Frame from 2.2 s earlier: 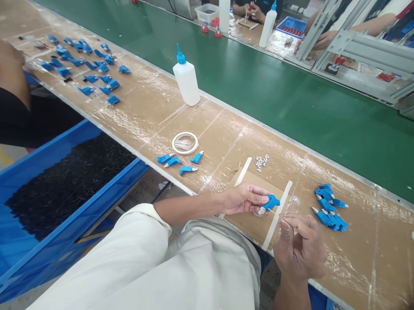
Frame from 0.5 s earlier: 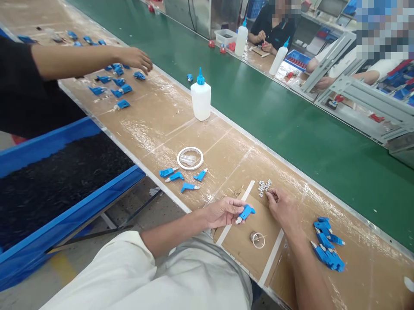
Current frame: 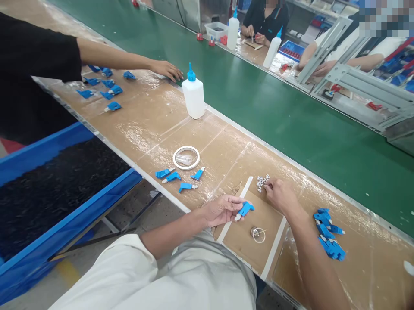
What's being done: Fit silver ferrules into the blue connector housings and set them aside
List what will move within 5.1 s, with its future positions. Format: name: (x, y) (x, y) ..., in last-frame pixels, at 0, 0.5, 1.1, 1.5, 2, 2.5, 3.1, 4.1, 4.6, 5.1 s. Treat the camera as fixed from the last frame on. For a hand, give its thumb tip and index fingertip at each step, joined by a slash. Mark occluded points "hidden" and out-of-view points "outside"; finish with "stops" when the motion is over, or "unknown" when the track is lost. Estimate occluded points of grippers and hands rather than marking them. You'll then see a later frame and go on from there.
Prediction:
blue connector housing: (245, 209) (251, 213) (283, 241) (277, 241) (271, 231) (272, 229) (275, 239) (277, 153) (277, 132) (277, 132)
left hand: (242, 207)/(250, 207) (245, 207)/(253, 207) (270, 226)/(274, 216) (270, 231)/(272, 216) (269, 229)/(270, 213) (270, 229)/(270, 213) (277, 237)/(276, 219) (275, 141)/(275, 134) (327, 220)/(331, 225) (344, 220)/(337, 224)
right hand: (266, 186)/(264, 191) (281, 201)/(278, 205) (278, 240)/(273, 239) (274, 238)/(272, 238) (269, 234)/(268, 236) (268, 233)/(269, 233) (269, 239)/(266, 228) (330, 278)/(320, 275) unknown

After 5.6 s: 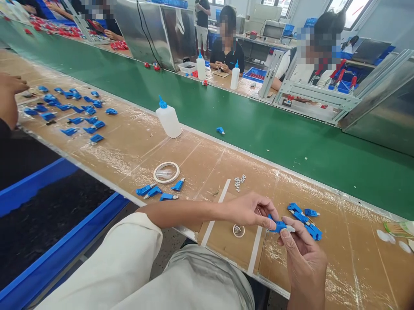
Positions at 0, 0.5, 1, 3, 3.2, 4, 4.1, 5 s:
blue connector housing: (279, 226) (262, 221) (270, 225) (182, 222) (192, 203) (234, 176) (236, 173) (236, 185)
left hand: (284, 234)/(276, 222) (262, 224)/(266, 214) (260, 224)/(266, 213) (179, 218)/(185, 209) (193, 204)/(201, 189) (230, 176)/(238, 173) (230, 171)/(238, 168) (236, 183)/(240, 181)
right hand: (282, 230)/(282, 219) (276, 227)/(281, 217) (274, 226)/(272, 219) unknown

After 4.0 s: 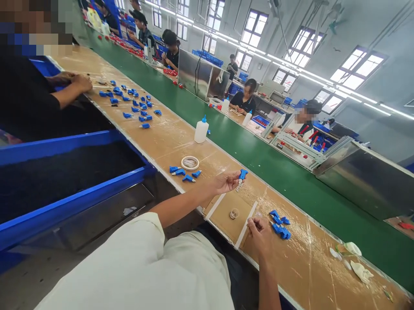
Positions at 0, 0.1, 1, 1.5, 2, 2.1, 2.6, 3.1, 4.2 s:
blue connector housing: (243, 175) (244, 174) (240, 185) (240, 184) (240, 186) (240, 189) (245, 198) (245, 200) (240, 196)
thin wooden applicator stick: hidden hidden (237, 212) (240, 211) (240, 213) (243, 213) (253, 201) (251, 201) (243, 211)
left hand: (240, 174)/(246, 173) (240, 172)/(245, 171) (240, 183)/(242, 184) (240, 182)/(243, 185) (239, 185)/(242, 185) (240, 188)/(243, 190) (245, 193)/(247, 202) (246, 197)/(248, 203) (239, 193)/(243, 199)
right hand: (250, 217)/(249, 223) (252, 213)/(249, 218) (238, 210)/(236, 214) (242, 212)/(238, 212) (245, 210)/(243, 215) (249, 209)/(247, 214) (258, 203)/(257, 203) (254, 204)/(254, 203) (249, 212)/(248, 211)

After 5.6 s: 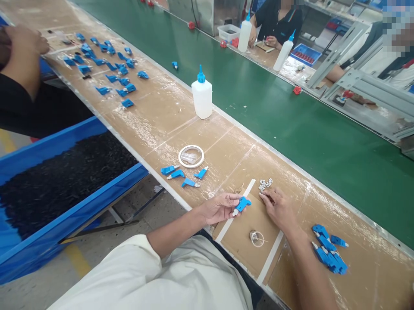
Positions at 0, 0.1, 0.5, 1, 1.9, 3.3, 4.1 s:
blue connector housing: (243, 204) (243, 205) (243, 205) (244, 205) (250, 210) (278, 226) (276, 226)
left hand: (239, 203)/(247, 203) (239, 203)/(247, 204) (239, 202)/(247, 204) (240, 204)/(248, 204) (262, 225)/(269, 223) (285, 238)/(289, 221) (282, 239)/(285, 220)
right hand: (262, 195)/(259, 196) (264, 195)/(260, 196) (267, 195)/(262, 197) (269, 197)/(267, 202) (291, 267)/(287, 265) (284, 246)/(284, 245) (277, 243)/(279, 244)

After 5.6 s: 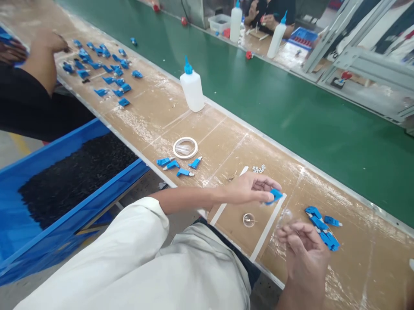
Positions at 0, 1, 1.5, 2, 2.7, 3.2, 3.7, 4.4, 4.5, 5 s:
blue connector housing: (275, 195) (258, 119) stops
blue connector housing: hidden hidden (307, 221) (259, 198) (266, 220) (256, 222) (251, 193) stops
thin wooden applicator stick: hidden hidden hidden hidden hidden hidden (255, 221) (247, 216) (247, 215) (251, 223)
left hand: (279, 194)/(282, 186) (312, 218)/(314, 220) (308, 221)/(310, 219) (264, 196)/(266, 196) (260, 224)/(268, 212) (257, 223)/(259, 217) (248, 190)/(260, 192) (249, 189)/(256, 188) stops
right hand: (284, 230)/(289, 230) (316, 284)/(310, 285) (306, 267)/(300, 269) (260, 225)/(261, 219) (271, 224)/(262, 213) (262, 229)/(262, 216) (257, 223)/(257, 222) (249, 217)/(248, 217) (248, 217)/(246, 217) (252, 226)/(250, 227)

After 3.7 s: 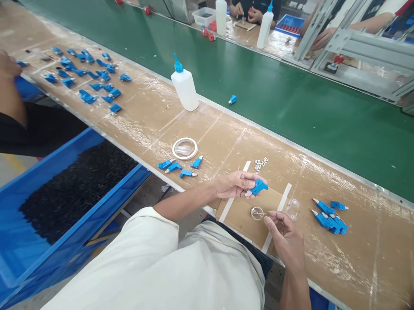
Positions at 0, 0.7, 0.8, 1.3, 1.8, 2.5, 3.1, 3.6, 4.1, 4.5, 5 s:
blue connector housing: (258, 187) (257, 184) (257, 184) (259, 185) (265, 200) (266, 201) (264, 200) (260, 198) (253, 191) (243, 191) (243, 190)
thin wooden applicator stick: (264, 214) (256, 211) (256, 210) (261, 217) (286, 217) (272, 211) (270, 209) (282, 216) (263, 211) hidden hidden
left hand: (255, 185)/(267, 185) (255, 183)/(262, 182) (256, 184)/(262, 182) (256, 185)/(263, 183) (264, 199)/(268, 200) (263, 201)/(269, 202) (261, 200)/(265, 200) (258, 196)/(264, 199) (252, 190)/(257, 192) (240, 189)/(248, 190) (240, 187)/(248, 190)
right hand: (266, 217)/(266, 215) (258, 211)/(257, 212) (257, 211)/(255, 211) (262, 219)/(260, 221) (293, 221)/(296, 224) (279, 218)/(281, 219) (273, 216)/(274, 220) (286, 219)/(290, 223) (269, 215)/(269, 212) (267, 175)/(265, 178) (259, 172)/(256, 175)

